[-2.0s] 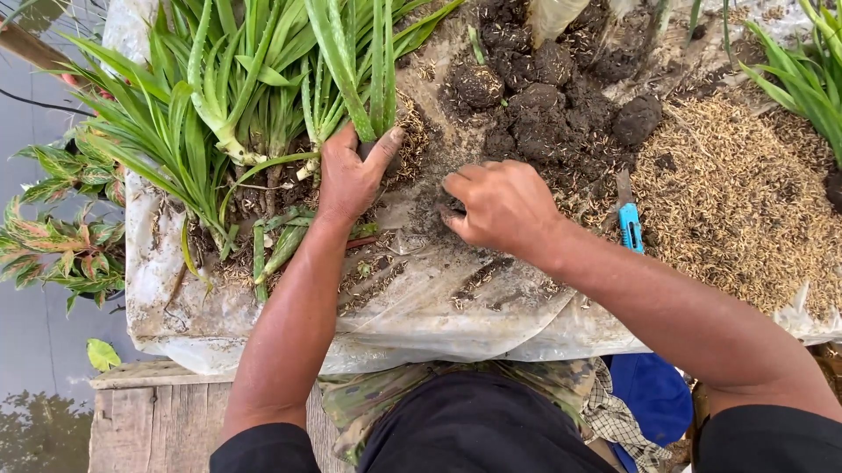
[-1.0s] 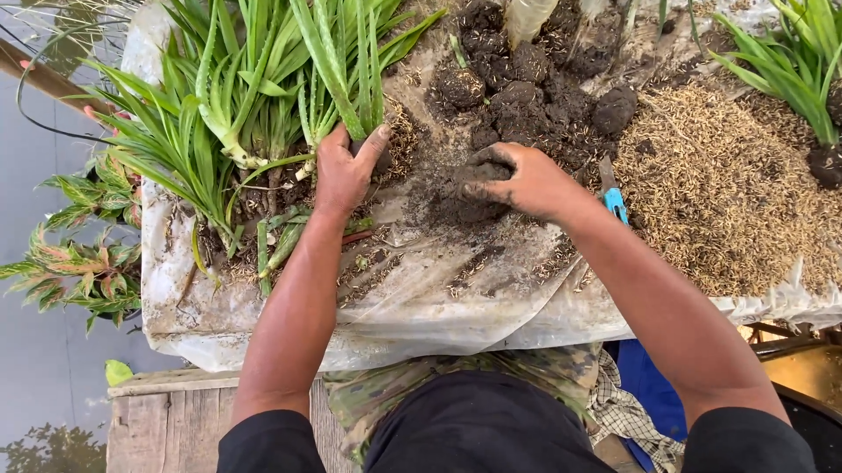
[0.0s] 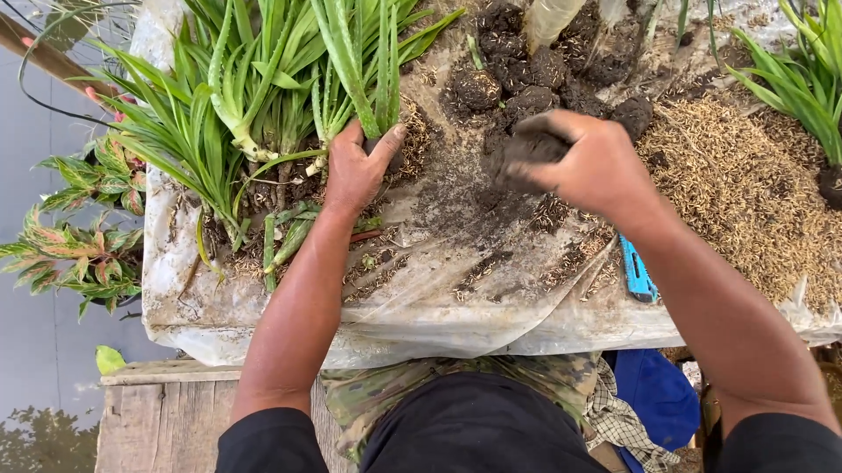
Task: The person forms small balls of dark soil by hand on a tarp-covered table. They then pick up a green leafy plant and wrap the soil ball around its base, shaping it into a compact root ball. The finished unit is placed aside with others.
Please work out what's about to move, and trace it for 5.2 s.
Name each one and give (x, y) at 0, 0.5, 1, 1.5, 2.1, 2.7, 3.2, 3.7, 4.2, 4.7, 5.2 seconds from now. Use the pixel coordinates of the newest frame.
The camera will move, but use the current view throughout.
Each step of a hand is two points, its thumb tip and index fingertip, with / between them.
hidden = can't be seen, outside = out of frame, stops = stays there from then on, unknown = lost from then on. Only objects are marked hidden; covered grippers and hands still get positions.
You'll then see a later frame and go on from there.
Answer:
kneaded lump of dark soil: (529, 160) (475, 184) (429, 204) (464, 197) (438, 199) (485, 226) (481, 182) (450, 187) (474, 183) (471, 181) (503, 186)
right hand: (502, 180)/(519, 145) (457, 201)/(473, 197) (418, 218)/(415, 174) (451, 184)/(450, 175) (421, 193)/(428, 172) (502, 264)/(493, 194) (470, 211)/(483, 163) (436, 191)/(451, 158) (472, 221)/(480, 137) (479, 210)/(479, 154) (510, 186)/(507, 142)

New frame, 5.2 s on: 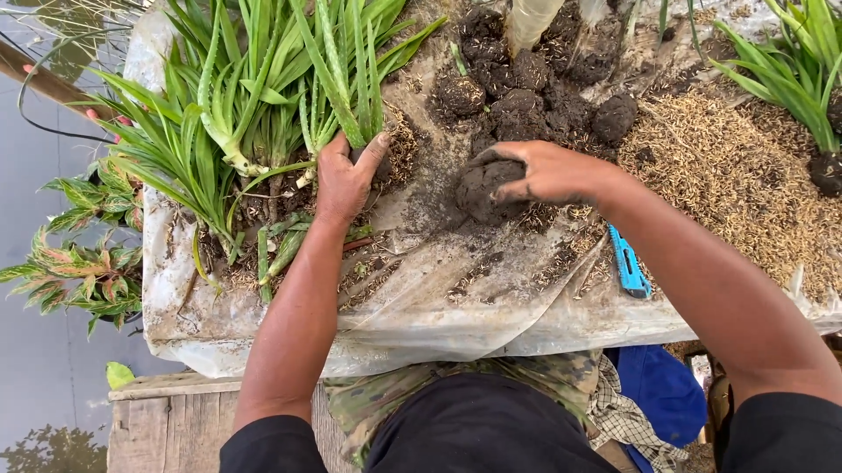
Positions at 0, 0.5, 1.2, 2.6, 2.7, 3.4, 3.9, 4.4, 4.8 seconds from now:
kneaded lump of dark soil: (489, 191) (446, 190) (447, 190) (459, 194) (464, 196) (470, 185) (445, 203) (439, 192) (457, 197)
right hand: (495, 190)/(492, 147) (429, 170)/(444, 168) (430, 148)/(447, 163) (460, 177)/(473, 153) (470, 181)/(479, 150) (459, 188)/(454, 155) (434, 193)/(455, 180) (414, 197)/(432, 155) (418, 161)/(430, 158)

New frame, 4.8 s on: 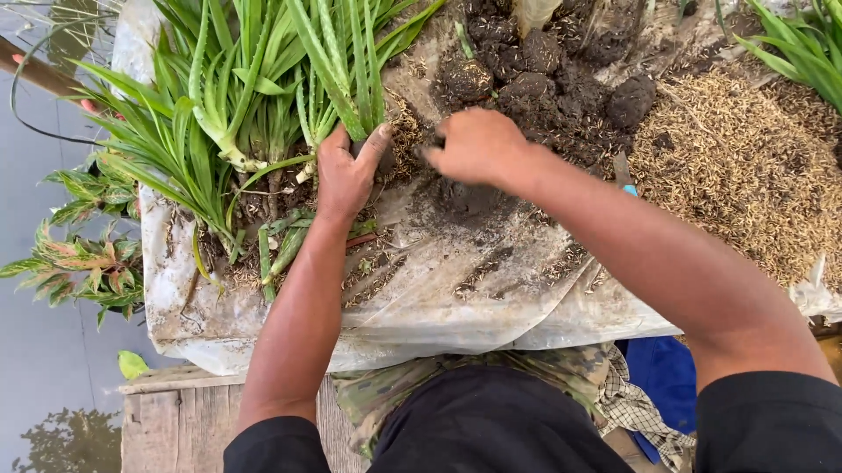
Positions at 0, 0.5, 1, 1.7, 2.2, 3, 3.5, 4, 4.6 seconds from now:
aloe plant with soil root ball: (360, 110) (362, 115) (361, 111) (359, 110) (356, 110) (354, 109) (357, 112) (352, 109) (361, 92)
kneaded lump of dark soil: (466, 191) (450, 201) (436, 200) (478, 198) (478, 193) (465, 172) (464, 167) (465, 167) (470, 163)
left hand: (391, 129)/(387, 133) (392, 128)/(388, 123) (391, 128)/(389, 123) (386, 130)/(384, 131) (387, 130)/(384, 135) (387, 130)/(382, 130) (378, 134)/(374, 133) (371, 128)/(369, 132) (396, 130)/(390, 127)
right hand: (425, 154)/(437, 150) (438, 195)/(452, 181) (420, 192)/(439, 172) (504, 234)/(493, 168) (484, 219)/(489, 153) (511, 202)/(504, 161) (492, 197)/(493, 162) (497, 197)/(495, 155) (500, 177)/(503, 143)

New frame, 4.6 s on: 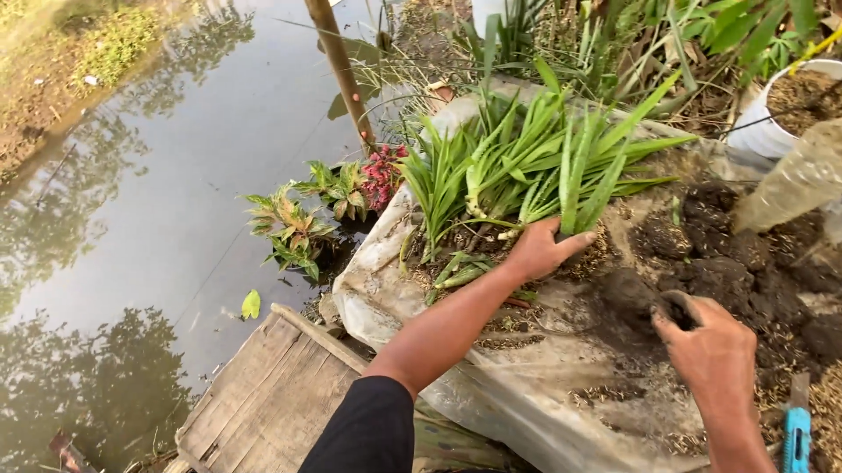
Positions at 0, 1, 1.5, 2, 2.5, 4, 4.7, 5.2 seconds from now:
aloe plant with soil root ball: (579, 204) (566, 210) (564, 210) (565, 211) (558, 211) (600, 207) (625, 222) (617, 223)
kneaded lump of dark soil: (634, 300) (625, 294) (634, 297) (628, 299) (649, 301) (669, 305) stops
left hand: (593, 239)/(582, 238) (576, 238)/(576, 234) (577, 235)/(573, 235) (579, 231)/(573, 230) (567, 233)/(561, 234) (590, 212)/(613, 231) (637, 230)/(646, 235) (626, 230)/(638, 235)
right hand: (659, 325)/(676, 300) (645, 354)/(652, 307) (663, 346)/(668, 315) (656, 358)/(660, 319) (680, 351)/(680, 322) (706, 319)/(708, 298) (655, 321)/(665, 300) (658, 328)/(671, 308)

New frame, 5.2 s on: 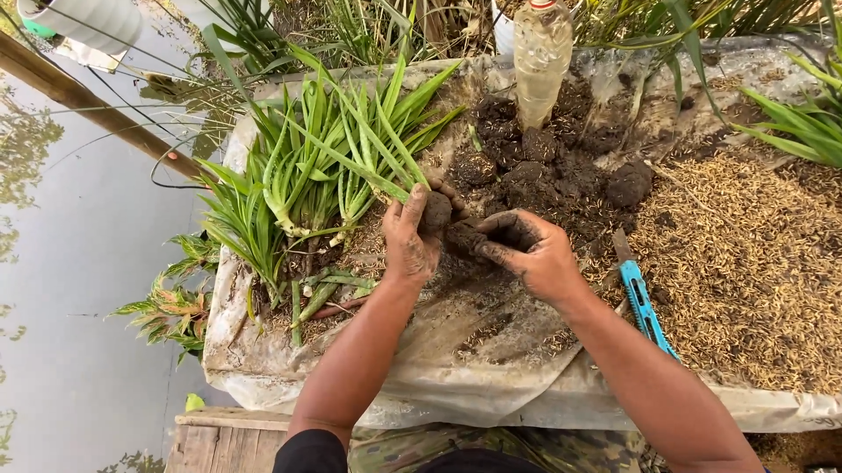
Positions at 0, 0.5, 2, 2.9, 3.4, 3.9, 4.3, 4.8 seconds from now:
aloe plant with soil root ball: (410, 184) (425, 192) (452, 207) stops
left hand: (418, 187)/(436, 184) (433, 195)/(454, 191) (456, 209)/(469, 213) (455, 207)/(474, 219) (455, 203)/(469, 215) (456, 198)/(476, 218) (458, 203)/(469, 221) (456, 203)/(470, 214)
right hand: (491, 258)/(492, 234) (478, 253)/(485, 247) (465, 268)/(480, 208) (466, 270)/(477, 208) (473, 264)/(478, 201) (482, 255)/(481, 213) (474, 252)/(479, 219) (478, 251)/(476, 210)

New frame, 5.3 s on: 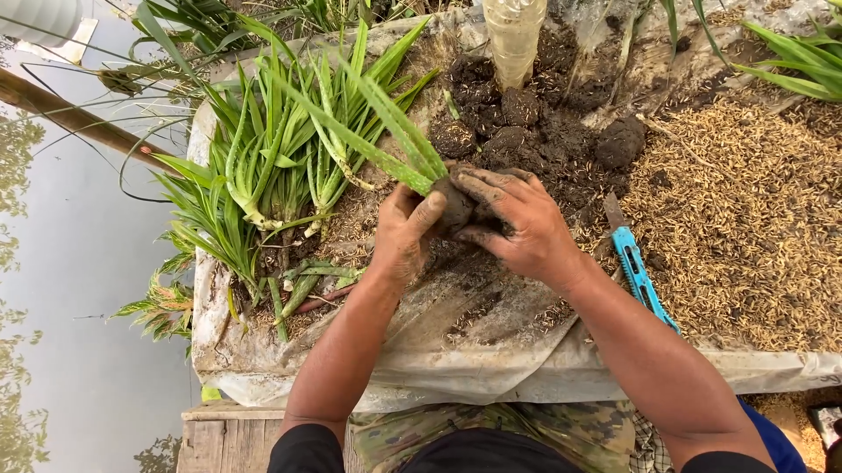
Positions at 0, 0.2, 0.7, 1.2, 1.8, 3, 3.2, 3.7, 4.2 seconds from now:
aloe plant with soil root ball: (424, 176) (410, 189) (422, 189) (422, 190) (416, 188) (429, 194) (423, 192) (433, 196) (430, 191)
left hand: (438, 197)/(437, 174) (430, 188)/(430, 179) (452, 190)/(444, 178) (450, 190)/(440, 181) (447, 181)/(435, 183) (433, 200)/(432, 176) stops
right hand: (464, 227)/(462, 175) (457, 239)/(449, 197) (441, 242)/(455, 202) (456, 238)/(454, 210) (445, 239)/(451, 208) (448, 251)/(450, 210) (466, 251)/(462, 219) (467, 260)/(469, 228) (452, 254)/(461, 220)

